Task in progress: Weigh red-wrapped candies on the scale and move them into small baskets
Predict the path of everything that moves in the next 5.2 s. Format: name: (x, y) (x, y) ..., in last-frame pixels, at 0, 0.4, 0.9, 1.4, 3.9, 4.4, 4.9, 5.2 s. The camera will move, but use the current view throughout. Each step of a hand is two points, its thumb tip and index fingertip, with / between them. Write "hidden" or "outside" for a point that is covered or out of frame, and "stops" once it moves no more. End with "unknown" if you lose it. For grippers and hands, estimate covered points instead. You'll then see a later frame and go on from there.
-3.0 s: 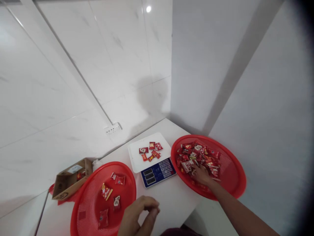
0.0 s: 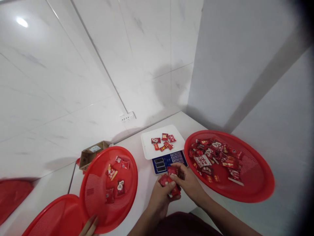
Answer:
bunch of red candies: (170, 184) (167, 185) (154, 195) (157, 194) hidden (166, 190) (158, 194) (150, 199)
left hand: (176, 182)/(173, 177) (171, 184)/(170, 175) (159, 189)/(156, 183) (161, 194)/(156, 183) unknown
right hand: (171, 174)/(171, 166) (174, 174)/(176, 178) (174, 169)/(176, 171) (164, 168)/(163, 167) (164, 152)/(164, 151) (166, 186)/(165, 189) (171, 144)/(170, 140) (170, 142)/(169, 137)

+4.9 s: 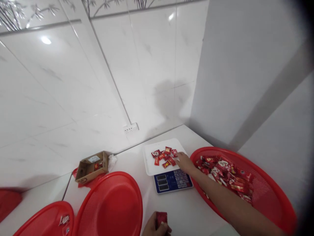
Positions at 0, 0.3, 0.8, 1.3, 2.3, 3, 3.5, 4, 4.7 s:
bunch of red candies: (162, 219) (153, 226) (161, 204) (154, 213) (166, 220) (165, 218) (163, 218) (162, 217) (179, 224)
red polka-dot candy: (174, 153) (173, 154) (162, 188) (153, 210) (164, 214) (162, 213) (162, 215) (160, 216) (178, 217)
left hand: (167, 219)/(164, 220) (157, 222)/(157, 227) (160, 199)/(162, 198) (155, 201)/(155, 201) (173, 220)/(169, 209) (171, 219)/(167, 208) (169, 217)/(168, 215) (168, 215)/(165, 212) (183, 224)/(183, 208)
right hand: (175, 159)/(174, 154) (173, 156)/(172, 151) (168, 195)/(162, 185) (173, 164)/(172, 159) (177, 231)/(174, 220) (178, 215)/(173, 206) unknown

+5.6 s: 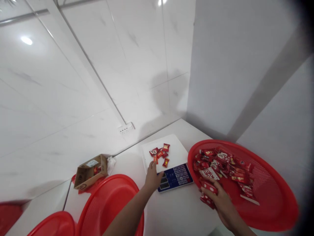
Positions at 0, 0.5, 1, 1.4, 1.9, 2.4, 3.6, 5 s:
red candy with gold lettering: (166, 147) (166, 147) (166, 147) (166, 147) (166, 147) (167, 146) hidden (128, 213)
bunch of red candies: (209, 194) (212, 192) (214, 188) (215, 185) (214, 184) (215, 183) hidden hidden
red polka-dot candy: (210, 187) (215, 188) (215, 186) (216, 183) (216, 183) (216, 182) hidden hidden
handful of small red candies: (155, 154) (157, 151) (146, 154) hidden hidden hidden (129, 198) (129, 198)
square white and red packet: (210, 174) (210, 174) (210, 174) (210, 174) (210, 174) (210, 174) (210, 174) (170, 184)
left hand: (161, 172)/(157, 161) (163, 154)/(161, 147) (148, 154)/(148, 157) (131, 185)/(126, 178) (169, 166)/(168, 149) (169, 152)/(169, 149) unknown
right hand: (201, 186)/(203, 178) (206, 182)/(211, 179) unknown

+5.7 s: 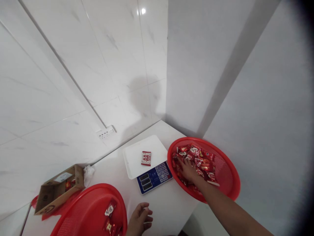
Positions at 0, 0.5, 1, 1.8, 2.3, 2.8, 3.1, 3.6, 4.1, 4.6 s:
red candy with white emblem: hidden hidden hidden hidden hidden hidden hidden (188, 164) (163, 185) (160, 168)
red candy with gold end: hidden hidden hidden hidden hidden hidden hidden hidden (160, 202) (148, 216)
left hand: (149, 207)/(148, 206) (151, 212)/(149, 211) (151, 214)/(150, 214) (154, 214)/(152, 212) (150, 216)/(150, 214) (154, 213)/(153, 211) (152, 216)/(152, 215) (160, 207)/(160, 204) (154, 199)/(153, 203) (142, 211)/(141, 214)

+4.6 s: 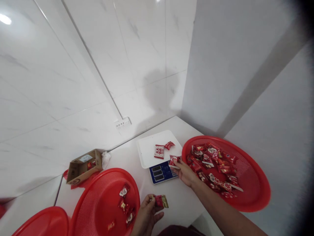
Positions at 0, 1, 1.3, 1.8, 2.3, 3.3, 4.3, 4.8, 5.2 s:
red candy with white emblem: (175, 161) (170, 152) (171, 153) (168, 152) (172, 193) (164, 202) (161, 203) (162, 204) (160, 205)
red candy with gold end: (161, 201) (165, 210) (166, 213) (163, 215) (168, 212) (164, 221) (163, 222) stops
left hand: (156, 196)/(154, 199) (165, 207)/(160, 211) (165, 208)/(160, 212) (160, 210)/(157, 216) (166, 206)/(163, 205) (165, 200)/(164, 202) (163, 201)/(161, 204) (164, 202)/(163, 205) (161, 202)/(160, 205)
right hand: (173, 160)/(174, 160) (168, 209)/(168, 211) (172, 160)/(171, 156) (170, 155)/(170, 148) (173, 191)/(170, 186) unknown

